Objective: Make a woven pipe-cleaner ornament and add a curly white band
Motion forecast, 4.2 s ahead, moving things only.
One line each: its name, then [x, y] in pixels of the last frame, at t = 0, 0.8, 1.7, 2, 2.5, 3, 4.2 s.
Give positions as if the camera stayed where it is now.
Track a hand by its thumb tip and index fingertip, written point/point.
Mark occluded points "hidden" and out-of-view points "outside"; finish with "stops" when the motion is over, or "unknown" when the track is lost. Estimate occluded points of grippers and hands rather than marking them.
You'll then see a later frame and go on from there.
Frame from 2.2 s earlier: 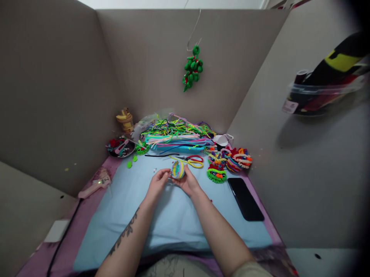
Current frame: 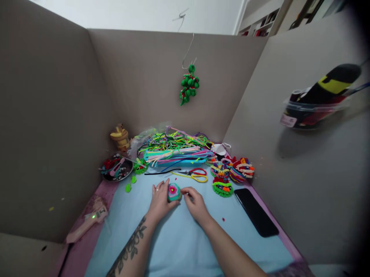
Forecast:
left hand: [178, 203]/[170, 179] [183, 207]/[178, 182] [176, 201]/[170, 177] [171, 192]/[168, 177] [169, 190]/[168, 178] [160, 184]/[161, 177] [160, 184]/[162, 178]
right hand: [186, 195]/[181, 192] [173, 166]/[168, 167] [165, 151]/[160, 152] [160, 159]/[157, 156] [156, 159]/[156, 157] [151, 157]/[153, 155] [158, 165]/[154, 165]

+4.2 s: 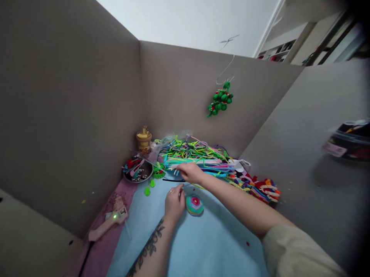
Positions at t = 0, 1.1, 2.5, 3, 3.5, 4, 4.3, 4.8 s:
creamy white pipe cleaner: [184, 163] [153, 180] [179, 174] [165, 191] [163, 193] [166, 199] [170, 203] [177, 201]
translucent glue stick: hidden hidden hidden hidden hidden [198, 181] [187, 184] [195, 192]
left hand: [182, 192]/[184, 186] [183, 190]/[181, 184] [188, 174]/[186, 167] [189, 189]/[188, 188] [188, 190]/[188, 189] [188, 190]/[190, 187] [196, 194]/[196, 198] [204, 204]/[203, 208]
right hand: [181, 172]/[176, 171] [124, 228]/[120, 226] unknown

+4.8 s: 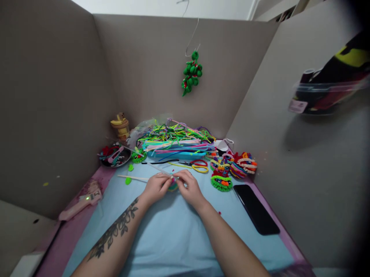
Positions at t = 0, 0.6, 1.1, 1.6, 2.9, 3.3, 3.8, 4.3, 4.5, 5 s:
right hand: [178, 180]/[172, 177] [176, 178]/[175, 179] [176, 178]/[178, 178] [174, 180]/[174, 178] [174, 179]/[174, 177] [175, 179]/[172, 179] [173, 180]/[173, 180] [175, 179]/[176, 183] [174, 180]/[174, 185] [172, 180]/[173, 182]

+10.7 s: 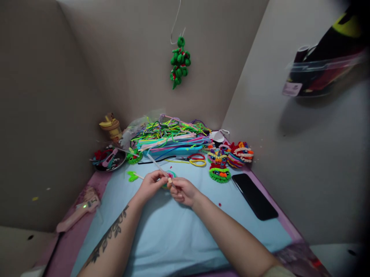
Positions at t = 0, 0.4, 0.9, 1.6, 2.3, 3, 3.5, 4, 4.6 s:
creamy white pipe cleaner: [143, 178] [142, 179] [143, 179] [142, 178] [140, 178] [142, 179] [142, 180] [170, 181] [169, 175]
right hand: [169, 180]/[168, 186] [169, 180]/[170, 177] [173, 175]/[173, 175] [171, 174]/[172, 179] [170, 177]/[170, 176] [173, 174]/[174, 178] [171, 175]/[172, 183] [172, 175]/[168, 185] [172, 180]/[169, 178]

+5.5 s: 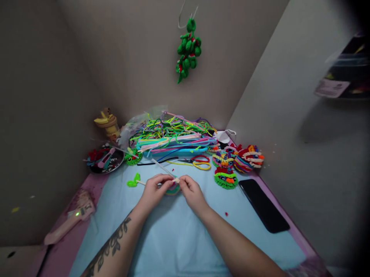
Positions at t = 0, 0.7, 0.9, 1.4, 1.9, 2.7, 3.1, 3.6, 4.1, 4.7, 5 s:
creamy white pipe cleaner: [176, 181] [176, 187] [174, 182] [175, 181] [176, 185] [178, 177] [169, 179] [176, 181] [174, 184] [172, 188] [171, 184]
translucent glue stick: [164, 170] [166, 172] [162, 170] [162, 172] [164, 172] [180, 161] [188, 156] [164, 173] [162, 174] [164, 180] [159, 175]
small green leaf-shaped piece: [137, 178] [137, 178] [137, 178] [137, 178] [137, 178] [137, 178] [140, 180] [133, 168] stops
left hand: [172, 180]/[175, 180] [174, 184]/[175, 186] [172, 181]/[173, 184] [173, 182]/[175, 184] [175, 184]/[176, 186] [173, 184]/[174, 174] [140, 183]/[138, 179] [174, 184]/[176, 184] [173, 185]/[173, 184] [170, 185]/[171, 188] [169, 182]/[169, 185]
right hand: [179, 179]/[178, 186] [177, 186]/[177, 193] [176, 184]/[173, 185] [178, 181]/[178, 186] [179, 181]/[178, 192] [185, 176]/[186, 179] [190, 172]/[191, 176] [179, 181]/[179, 184] [176, 183]/[178, 190] [175, 184]/[171, 192] [174, 189]/[175, 185]

